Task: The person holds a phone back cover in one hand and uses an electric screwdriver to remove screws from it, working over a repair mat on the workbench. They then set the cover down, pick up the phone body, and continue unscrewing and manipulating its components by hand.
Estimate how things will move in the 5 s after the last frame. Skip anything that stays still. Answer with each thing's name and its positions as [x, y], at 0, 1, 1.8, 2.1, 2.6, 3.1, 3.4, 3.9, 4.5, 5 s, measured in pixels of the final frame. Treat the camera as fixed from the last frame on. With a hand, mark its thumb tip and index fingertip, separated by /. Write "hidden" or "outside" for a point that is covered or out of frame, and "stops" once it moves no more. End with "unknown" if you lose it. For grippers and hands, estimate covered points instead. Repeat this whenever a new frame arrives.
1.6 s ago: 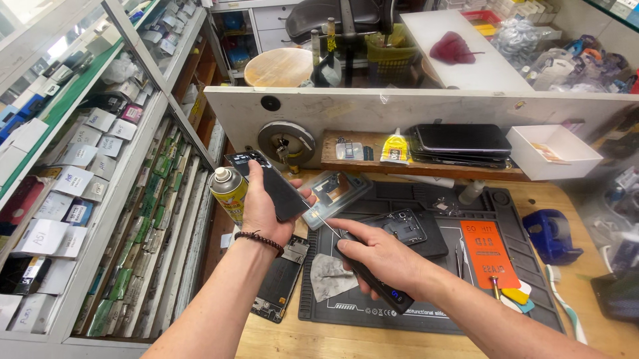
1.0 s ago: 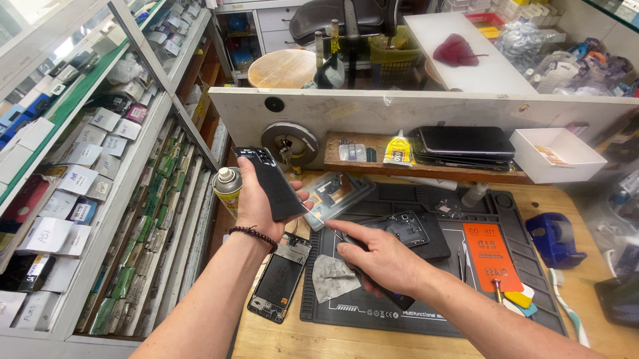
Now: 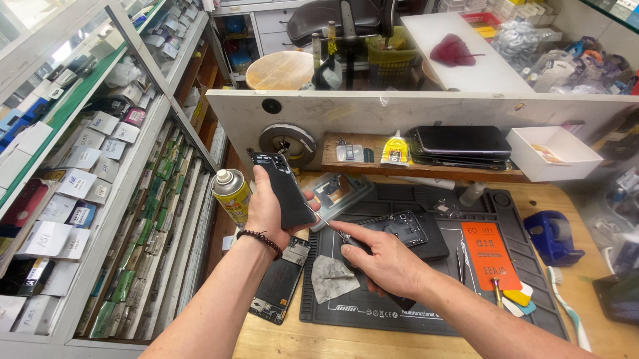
black phone back cover: [286, 191] [289, 195] [294, 204] [294, 206] [299, 211] [303, 217] [303, 215] [306, 212] [306, 214] [299, 238]
left hand: [254, 167]/[293, 178] [262, 166]/[300, 182] [266, 178]/[306, 196] [266, 180]/[305, 199] [272, 183]/[314, 206] [275, 189]/[317, 212] [280, 186]/[313, 212] [280, 186]/[317, 208] [278, 185]/[318, 209] [292, 200]/[317, 220]
right hand: [344, 252]/[328, 225] [349, 252]/[335, 226] [349, 249]/[334, 224] [348, 247]/[333, 223] [349, 242]/[336, 219] [352, 236]/[340, 215] [352, 243]/[340, 220] [347, 241]/[337, 219] [351, 240]/[338, 219] [355, 256]/[337, 232]

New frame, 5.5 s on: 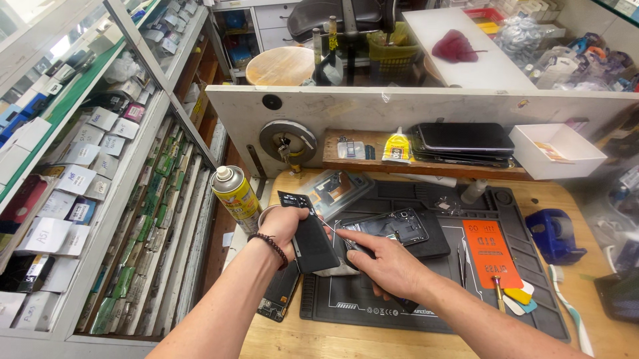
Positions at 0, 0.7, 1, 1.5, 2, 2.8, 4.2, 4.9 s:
black phone back cover: [310, 233] [316, 236] [315, 237] [317, 239] [309, 239] [316, 238] [312, 243] [329, 265]
left hand: [305, 209]/[316, 216] [311, 216]/[321, 221] [312, 215]/[325, 220] [317, 218]/[331, 225] [310, 214]/[324, 223] [313, 211]/[328, 218] [312, 220]/[327, 226] [318, 228]/[305, 217]
right hand: [351, 256]/[337, 233] [351, 258]/[340, 236] [353, 255]/[342, 234] [353, 246]/[341, 224] [356, 252]/[342, 230] [353, 247]/[340, 225] [360, 250]/[347, 227] [366, 243]/[351, 222]

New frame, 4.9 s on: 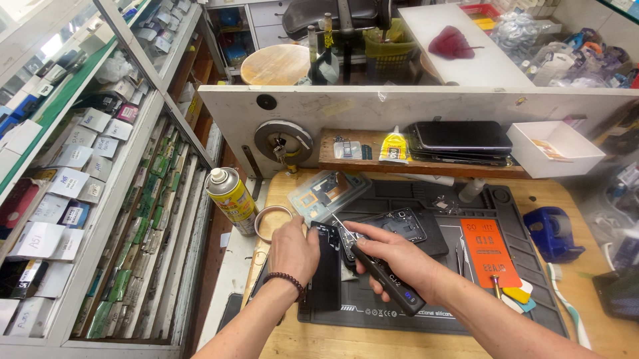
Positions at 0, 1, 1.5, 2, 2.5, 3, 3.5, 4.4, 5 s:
black phone back cover: [324, 267] [318, 267] [318, 267] [318, 267] [318, 267] [318, 267] [310, 243] [304, 227] [305, 228]
black electric screwdriver: [385, 275] [342, 286] [353, 295] [364, 261] [366, 264] [382, 259] [375, 269] [373, 262] [372, 264]
left hand: [314, 228]/[300, 218] [302, 208]/[305, 207] [268, 216]/[275, 217] [243, 251]/[239, 251] [248, 257]/[248, 252] [303, 234]/[293, 237] [299, 219]/[301, 216] [295, 199]/[315, 192] [297, 199]/[315, 193]
right hand: [362, 243]/[347, 223] [314, 247]/[304, 240] [312, 272]/[298, 256] [331, 236]/[323, 224] [333, 235]/[326, 225] [354, 225]/[350, 213] [345, 237]/[341, 218] [344, 234]/[330, 212] [342, 236]/[330, 215]

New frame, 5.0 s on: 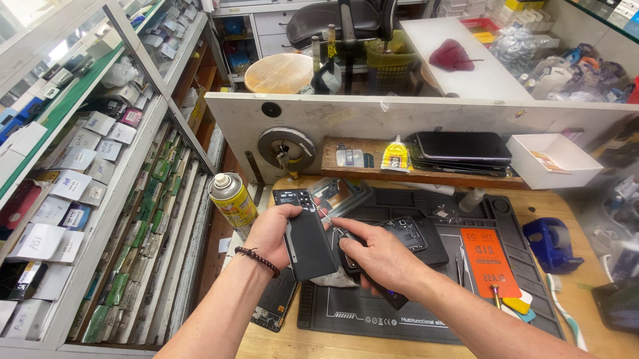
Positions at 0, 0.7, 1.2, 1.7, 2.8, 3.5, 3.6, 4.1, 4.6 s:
black electric screwdriver: [371, 272] [380, 269] [385, 270] [384, 269] [385, 271] [379, 271] [379, 273] stops
left hand: [298, 206]/[316, 200] [296, 211]/[314, 208] [295, 213]/[313, 209] [297, 214]/[314, 212] [296, 213]/[311, 216] [299, 216]/[304, 198] [298, 217]/[308, 195] [300, 221]/[309, 203] [298, 221]/[313, 207]
right hand: [342, 244]/[330, 222] [347, 247]/[334, 224] [353, 252]/[335, 230] [351, 248]/[335, 227] [356, 253]/[343, 232] [346, 240]/[332, 215] [346, 242]/[334, 218] [347, 246]/[334, 224] [349, 250]/[334, 226]

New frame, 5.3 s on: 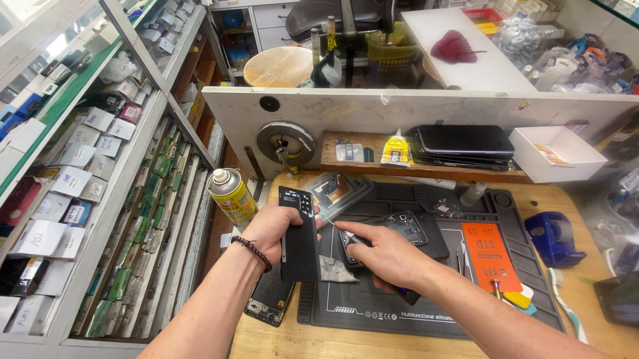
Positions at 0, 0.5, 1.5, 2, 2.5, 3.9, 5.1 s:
black phone back cover: [299, 234] [301, 235] [303, 200] [301, 205] [295, 208] [320, 235] [345, 209]
black electric screwdriver: [381, 269] [382, 269] [369, 259] [360, 267] [373, 259] [386, 264] [379, 264]
left hand: [299, 221]/[313, 207] [298, 220]/[316, 208] [296, 235]/[299, 221] [300, 238]/[304, 232] [320, 243]/[320, 247] [296, 206]/[304, 205] [299, 206]/[314, 200]
right hand: [348, 249]/[335, 226] [348, 249]/[334, 225] [341, 229]/[332, 209] [329, 244]/[313, 221] [346, 229]/[335, 217] [353, 240]/[332, 233] [349, 246]/[330, 222]

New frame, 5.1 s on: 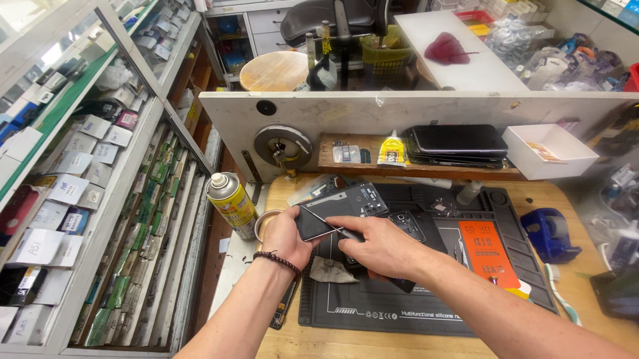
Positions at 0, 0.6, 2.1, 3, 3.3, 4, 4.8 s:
black phone back cover: [341, 209] [339, 212] [338, 215] [331, 216] [329, 217] [324, 222] [323, 241]
left hand: [297, 208]/[311, 201] [302, 212]/[309, 203] [296, 217]/[309, 210] [293, 220]/[307, 210] [290, 222]/[304, 213] [296, 220]/[303, 209] [313, 227]/[318, 223]

